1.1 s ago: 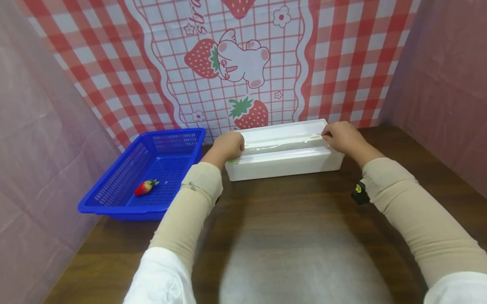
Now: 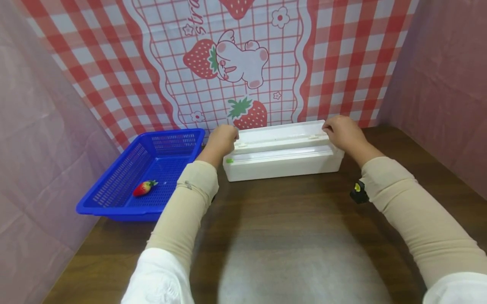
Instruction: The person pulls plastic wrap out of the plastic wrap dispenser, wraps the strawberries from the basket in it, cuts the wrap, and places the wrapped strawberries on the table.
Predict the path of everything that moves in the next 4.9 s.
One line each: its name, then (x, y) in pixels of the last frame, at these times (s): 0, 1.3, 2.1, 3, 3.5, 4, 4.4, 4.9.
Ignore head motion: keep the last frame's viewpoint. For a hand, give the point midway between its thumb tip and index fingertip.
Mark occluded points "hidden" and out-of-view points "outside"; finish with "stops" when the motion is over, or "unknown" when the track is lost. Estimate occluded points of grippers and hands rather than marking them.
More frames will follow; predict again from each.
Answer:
clear plastic wrap sheet: (282, 139) (281, 135) (281, 131) (280, 126) (280, 123) (281, 121) (281, 118) (282, 115)
left hand: (238, 141) (233, 131) (234, 123) (228, 115) (227, 108) (228, 102) (227, 96) (226, 88)
right hand: (328, 130) (330, 120) (332, 111) (334, 99) (336, 92) (340, 87) (342, 79) (343, 73)

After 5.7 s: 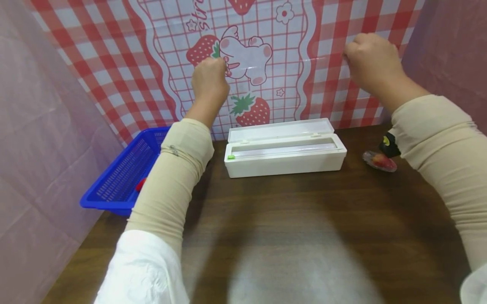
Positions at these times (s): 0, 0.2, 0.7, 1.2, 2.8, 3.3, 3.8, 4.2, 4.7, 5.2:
clear plastic wrap sheet: (285, 107) (285, 106) (286, 103) (287, 99) (292, 105) (309, 142) (305, 198) (297, 204) (292, 211) (292, 210)
left hand: (225, 76) (224, 73) (222, 65) (222, 58) (228, 75) (259, 157) (249, 226) (244, 244) (247, 256) (257, 223)
right hand: (353, 56) (354, 53) (358, 44) (362, 37) (398, 46) (418, 115) (396, 216) (374, 248) (364, 250) (342, 218)

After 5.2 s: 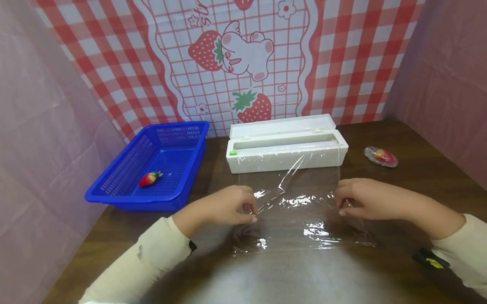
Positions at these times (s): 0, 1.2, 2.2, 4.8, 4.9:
red strawberry with green leaves: (150, 179) (150, 179) hidden hidden (161, 159)
left hand: (259, 218) (195, 150) (179, 146) unknown
right hand: (344, 212) (333, 209) (333, 214) stops

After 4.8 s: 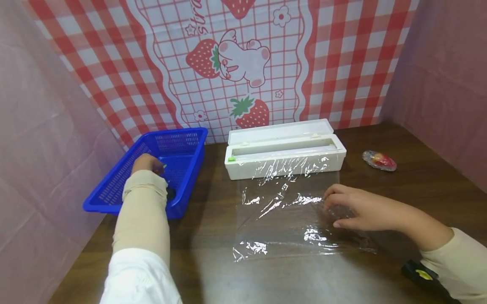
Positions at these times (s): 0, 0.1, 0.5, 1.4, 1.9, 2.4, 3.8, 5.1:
red strawberry with green leaves: hidden (159, 165) (164, 154) (181, 140) (190, 137) (214, 146) (285, 197) (295, 221)
right hand: (332, 218) (332, 218) (332, 218) (333, 219) (332, 220) (332, 220) (334, 221) (345, 232)

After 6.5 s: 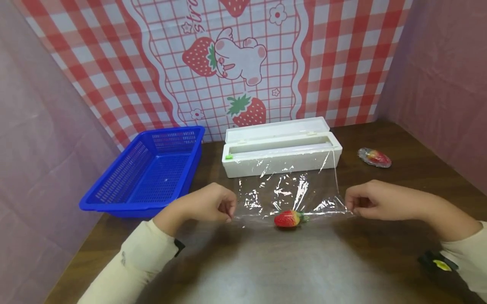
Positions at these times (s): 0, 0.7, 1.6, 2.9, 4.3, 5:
clear plastic wrap sheet: (288, 193) (288, 192) (287, 193) (286, 189) (283, 177) (281, 178)
red strawberry with green leaves: (288, 220) (288, 220) (288, 220) (287, 205) (285, 187) (281, 182)
right hand: (356, 212) (349, 208) (344, 212) (306, 200) (297, 182) (292, 178)

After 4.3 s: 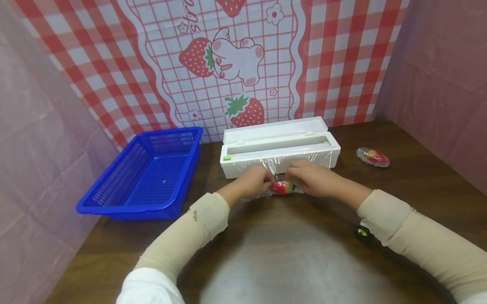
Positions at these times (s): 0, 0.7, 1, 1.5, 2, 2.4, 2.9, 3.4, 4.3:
clear plastic wrap sheet: (282, 178) (280, 178) (277, 180) (254, 182) stops
left hand: (276, 184) (274, 180) (264, 165) (238, 156) (235, 158) stops
right hand: (296, 182) (290, 179) (287, 176) (263, 162) (233, 154) (230, 162) (235, 161) (237, 159) (243, 157)

